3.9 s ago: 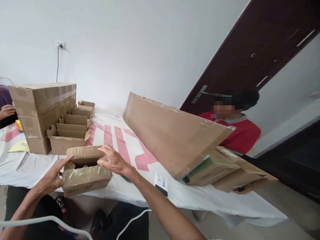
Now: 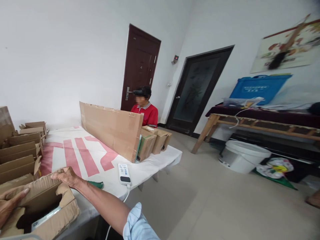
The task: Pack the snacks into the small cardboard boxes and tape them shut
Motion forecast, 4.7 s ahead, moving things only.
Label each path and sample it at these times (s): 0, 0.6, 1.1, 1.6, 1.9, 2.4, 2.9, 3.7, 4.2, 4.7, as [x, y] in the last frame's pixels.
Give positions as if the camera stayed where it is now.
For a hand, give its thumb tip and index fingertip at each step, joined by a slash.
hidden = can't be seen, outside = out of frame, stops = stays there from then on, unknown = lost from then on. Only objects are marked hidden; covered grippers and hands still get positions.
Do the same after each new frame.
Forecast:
small open cardboard box: [41, 209] [43, 208] [46, 217] [45, 216] [45, 216] [49, 215] [46, 218] [48, 225] [48, 219] [43, 220]
green and white drink carton: [46, 219] [46, 219] [46, 219] [46, 219] [46, 219] [46, 219] [46, 219] [46, 219] [47, 229] [42, 214]
right hand: [47, 177]/[54, 178] [47, 178]/[52, 174] [65, 187]/[65, 181] [59, 209]/[63, 180] [67, 194]/[61, 181] [72, 192]/[65, 189] [73, 195]/[67, 189] [83, 189]/[79, 188] [60, 223]/[56, 220] [54, 217]/[51, 208]

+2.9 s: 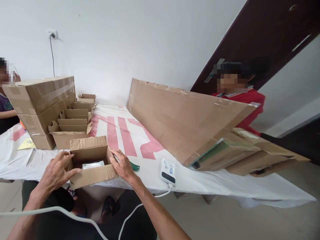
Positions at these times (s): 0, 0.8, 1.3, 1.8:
green and white drink carton: [94, 165] [94, 165] [90, 169] [88, 158]
left hand: [79, 168]/[74, 158] [81, 184]/[78, 174] [83, 179]/[78, 163] [80, 171]/[76, 159]
right hand: [112, 157]/[107, 151] [123, 157]/[119, 155] [98, 170]/[96, 167] [96, 164]/[94, 158]

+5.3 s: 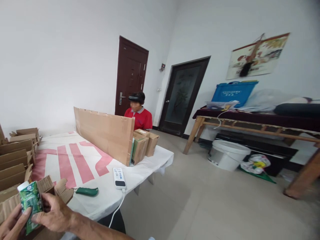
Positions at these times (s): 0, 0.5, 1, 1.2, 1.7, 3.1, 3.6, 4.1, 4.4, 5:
small open cardboard box: [45, 210] [45, 210] [45, 210] [45, 210] [45, 210] [45, 210] [45, 210] [45, 210] [45, 210] [31, 236]
green and white drink carton: [31, 205] [31, 205] [32, 205] [39, 202] [36, 199] [31, 190] [30, 190] [31, 189] [31, 188] [15, 201]
right hand: [18, 229]/[27, 206] [18, 230]/[26, 205] [26, 222]/[29, 205] [35, 218]/[33, 203] [39, 210]/[33, 190] unknown

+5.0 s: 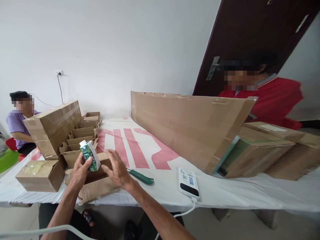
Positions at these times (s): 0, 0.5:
green and white drink carton: [90, 155] [74, 169]
left hand: [92, 156]/[92, 151] [79, 170]/[78, 164]
right hand: [104, 165]/[104, 148] [114, 168]/[117, 170]

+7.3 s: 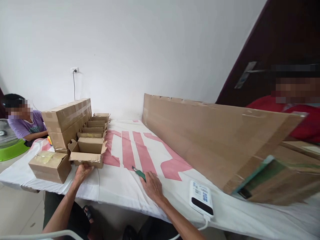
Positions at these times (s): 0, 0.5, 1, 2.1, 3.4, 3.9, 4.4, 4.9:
green utility knife: [141, 175] [141, 173] [141, 176] [142, 176] [90, 164] [125, 170] [131, 166] [132, 167]
small taped cardboard box: [50, 167] [50, 167] [50, 167] [58, 175] [74, 183] [105, 188] [113, 185] [112, 185]
left hand: [91, 167]/[89, 169] [93, 159]/[90, 163] unknown
right hand: [143, 176]/[143, 176] [142, 175]/[142, 175] [143, 177]/[143, 178] [143, 178]/[143, 179] [93, 168]/[92, 167] [124, 172]/[125, 175] [130, 170]/[130, 171] [131, 170]/[130, 171]

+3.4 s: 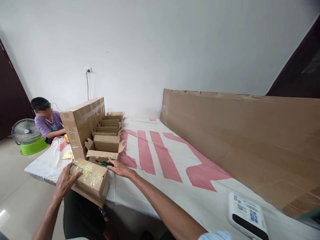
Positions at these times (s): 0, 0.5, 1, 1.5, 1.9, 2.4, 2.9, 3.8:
green utility knife: [105, 163] [144, 172] [151, 168] [152, 169] [152, 166] [153, 165] [154, 164] [150, 176]
small taped cardboard box: [90, 180] [121, 189] [130, 186] [129, 186] [128, 184] [128, 180] [127, 177] [127, 181]
left hand: [80, 170]/[74, 164] [104, 178]/[101, 170] [107, 176]/[109, 173] [108, 176]/[108, 172] [107, 170]/[109, 169] unknown
right hand: [108, 167]/[106, 166] [142, 174]/[143, 178] [149, 172]/[149, 174] [150, 172]/[149, 173] [150, 169]/[148, 170] unknown

